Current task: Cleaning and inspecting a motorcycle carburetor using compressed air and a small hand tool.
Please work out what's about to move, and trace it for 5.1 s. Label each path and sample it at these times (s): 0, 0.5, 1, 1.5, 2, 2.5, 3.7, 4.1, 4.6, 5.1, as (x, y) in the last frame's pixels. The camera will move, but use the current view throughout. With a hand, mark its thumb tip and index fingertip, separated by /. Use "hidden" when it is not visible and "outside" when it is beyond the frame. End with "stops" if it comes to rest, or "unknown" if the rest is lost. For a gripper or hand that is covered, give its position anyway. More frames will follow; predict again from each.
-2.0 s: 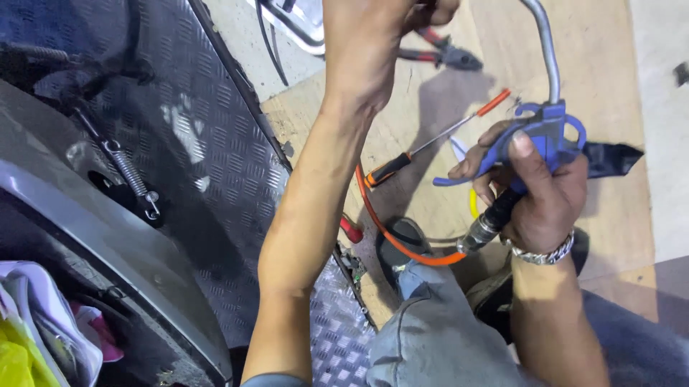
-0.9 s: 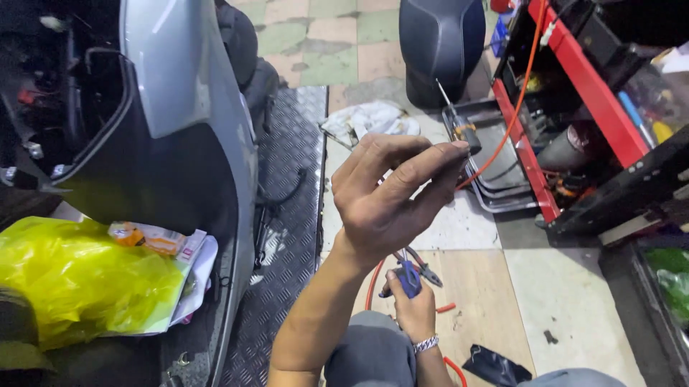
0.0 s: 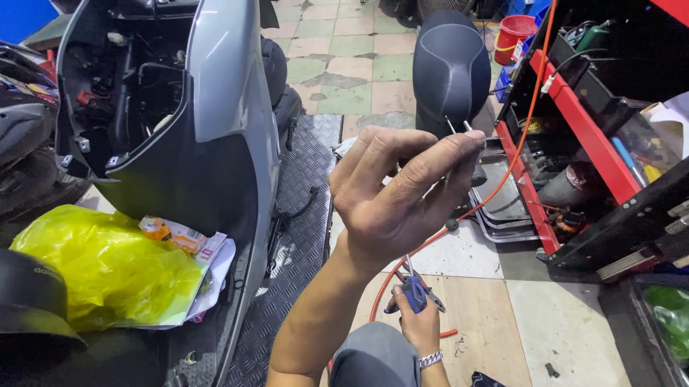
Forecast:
blue air blow gun with orange hose: (416, 293) (421, 295) (428, 318) (426, 323) (474, 240) hidden (429, 264) (435, 262) (446, 282) (435, 281)
small metal carburetor jet: (469, 128) (447, 161) (391, 247) (401, 245) (382, 255) (358, 262) (373, 249) (375, 249) (355, 193) (355, 196)
left hand: (473, 149)/(473, 137) (444, 176)/(436, 168) (389, 247)/(386, 245) (401, 244)/(397, 243) (377, 255)/(378, 252) (356, 262)/(356, 261) (373, 251)/(371, 246) (373, 253)/(376, 248) (356, 196)/(355, 194) (355, 197)/(354, 195)
right hand: (397, 286)/(391, 306) (404, 289)/(398, 306) (420, 306)/(410, 317) (416, 312)/(407, 324) (478, 226)/(458, 235) (562, 272)/(563, 269) (419, 268)/(435, 280) (427, 265)/(442, 274) (436, 281)/(446, 296) (425, 279)/(435, 294)

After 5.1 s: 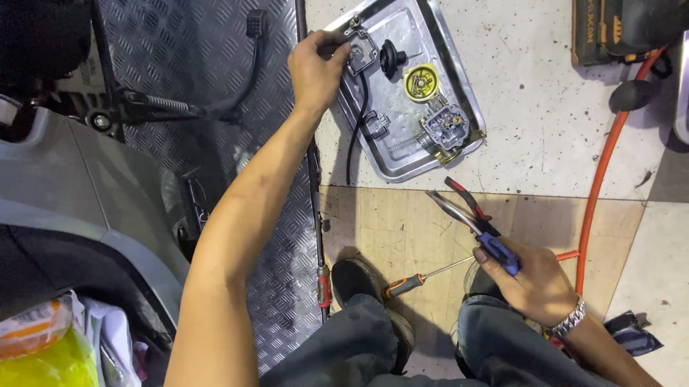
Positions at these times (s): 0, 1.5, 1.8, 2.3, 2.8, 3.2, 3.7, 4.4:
blue air blow gun with orange hose: (498, 253) (500, 260) (498, 259) (503, 261) (505, 258) (465, 248) (425, 256) (427, 257)
small brass carburetor jet: hidden hidden hidden hidden hidden (359, 188) (344, 218) (347, 222)
left hand: (350, 46)/(348, 39) (400, 72)/(400, 88) (412, 77)/(404, 80) (416, 97)/(398, 91) (407, 103)/(395, 91) (351, 188)/(351, 186) (340, 223)/(345, 220) (350, 226)/(345, 220)
right hand: (479, 254)/(493, 270) (481, 263)/(486, 269) (479, 264)/(486, 272) (484, 263)/(494, 272) (484, 260)/(494, 270) (446, 256)/(458, 267) (411, 263)/(429, 275) (411, 263)/(432, 275)

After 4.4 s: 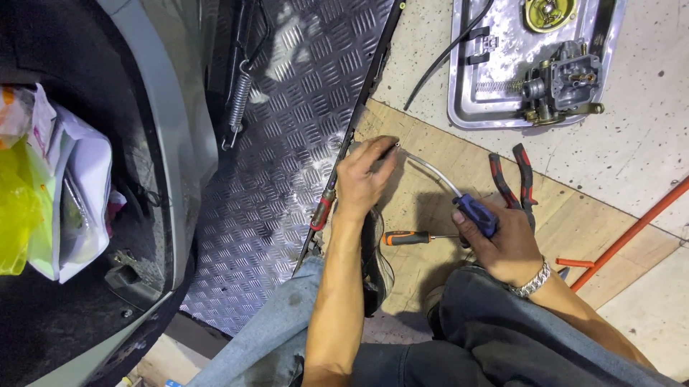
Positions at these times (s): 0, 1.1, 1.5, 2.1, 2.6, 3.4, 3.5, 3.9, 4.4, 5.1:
blue air blow gun with orange hose: (476, 214) (480, 215) (481, 215) (481, 215) (518, 220) (544, 231) (541, 230) (565, 231) (538, 244) (540, 243)
left hand: (396, 152)/(396, 143) (398, 146)/(396, 143) (397, 146)/(406, 139) (397, 142)/(404, 142) (468, 42)/(447, 41) outside outside/(526, 6) (528, 69)/(527, 66) (467, 154)/(476, 143) (477, 157)/(477, 140)
right hand: (456, 214)/(470, 234) (461, 216)/(473, 233) (462, 216)/(478, 236) (459, 217)/(476, 235) (497, 218)/(506, 237) (524, 224)/(519, 240) (522, 224)/(518, 237) (548, 224)/(527, 221) (517, 240)/(518, 260) (520, 240)/(521, 259)

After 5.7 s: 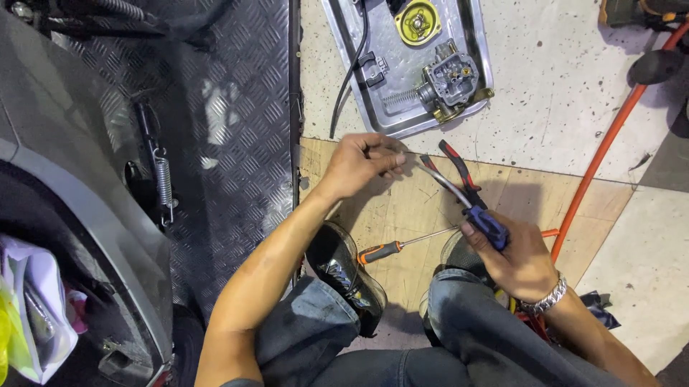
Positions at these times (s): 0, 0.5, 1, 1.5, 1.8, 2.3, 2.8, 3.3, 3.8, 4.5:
blue air blow gun with orange hose: (487, 227) (494, 226) (494, 227) (495, 225) (498, 225) (506, 220) (486, 232) (488, 236) (491, 234) (495, 229)
left hand: (406, 159)/(404, 144) (388, 5)/(388, 10) (422, 26)/(416, 30) (421, 37)/(418, 36) (418, 42)/(407, 42) (405, 58)/(410, 40) (399, 163)/(401, 157) (408, 168)/(411, 157) (408, 159)/(413, 158) outside
right hand: (463, 229)/(473, 245) (472, 228)/(477, 239) (473, 231)/(481, 242) (475, 227)/(481, 229) (476, 226)/(481, 233) (484, 222)/(485, 237) (465, 231)/(475, 246) (467, 237)/(476, 255) (467, 235)/(478, 252) (474, 233)/(476, 241)

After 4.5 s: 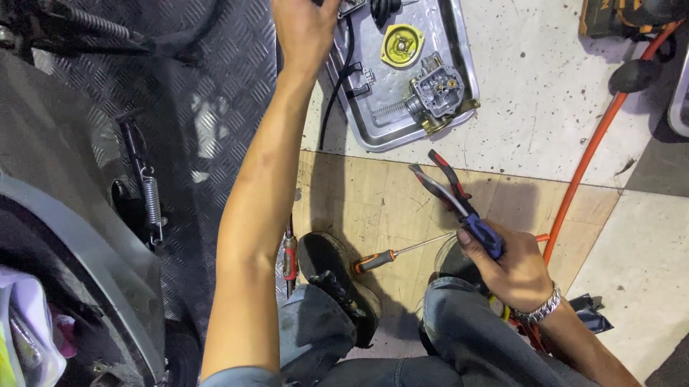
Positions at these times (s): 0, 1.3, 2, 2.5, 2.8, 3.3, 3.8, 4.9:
blue air blow gun with orange hose: (482, 234) (485, 235) (486, 237) (485, 235) (486, 233) (473, 227) (463, 232) (464, 238)
left hand: outside (407, 29)/(399, 47) (416, 45)/(393, 53) (413, 60)/(390, 52) (406, 64)/(391, 58) (375, 165)/(372, 158) (378, 162)/(384, 162) (382, 181)/(381, 170)
right hand: (462, 239)/(465, 246) (463, 240)/(470, 243) (465, 238)/(468, 243) (465, 239)/(470, 239) (465, 238)/(469, 235) (450, 230)/(464, 246) (443, 234)/(457, 253) (443, 242)/(456, 255)

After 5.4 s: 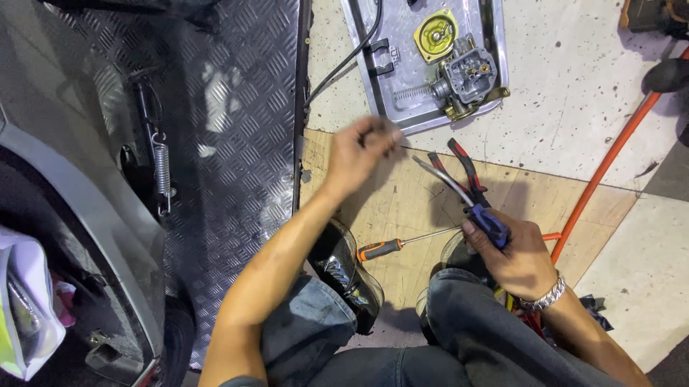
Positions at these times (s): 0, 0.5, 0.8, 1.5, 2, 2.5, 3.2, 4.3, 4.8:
blue air blow gun with orange hose: (488, 226) (497, 233) (495, 232) (495, 233) (504, 234) (495, 235) (495, 237) (500, 237) (501, 235)
small metal carburetor screw: hidden hidden hidden hidden (429, 34) (420, 152) (420, 162) hidden hidden
left hand: (400, 132)/(394, 123) outside (425, 31)/(424, 23) (416, 29)/(431, 39) (420, 52)/(420, 43) (415, 150)/(421, 153) (415, 167)/(418, 159) (418, 11)/(421, 4) (442, 42)/(427, 42)
right hand: (466, 227)/(477, 243) (476, 239)/(477, 239) (475, 237)/(478, 236) (477, 236)/(479, 242) (481, 234)/(480, 241) (470, 233)/(477, 246) (471, 236)/(479, 253) (479, 238)/(478, 244) (479, 237)/(480, 241)

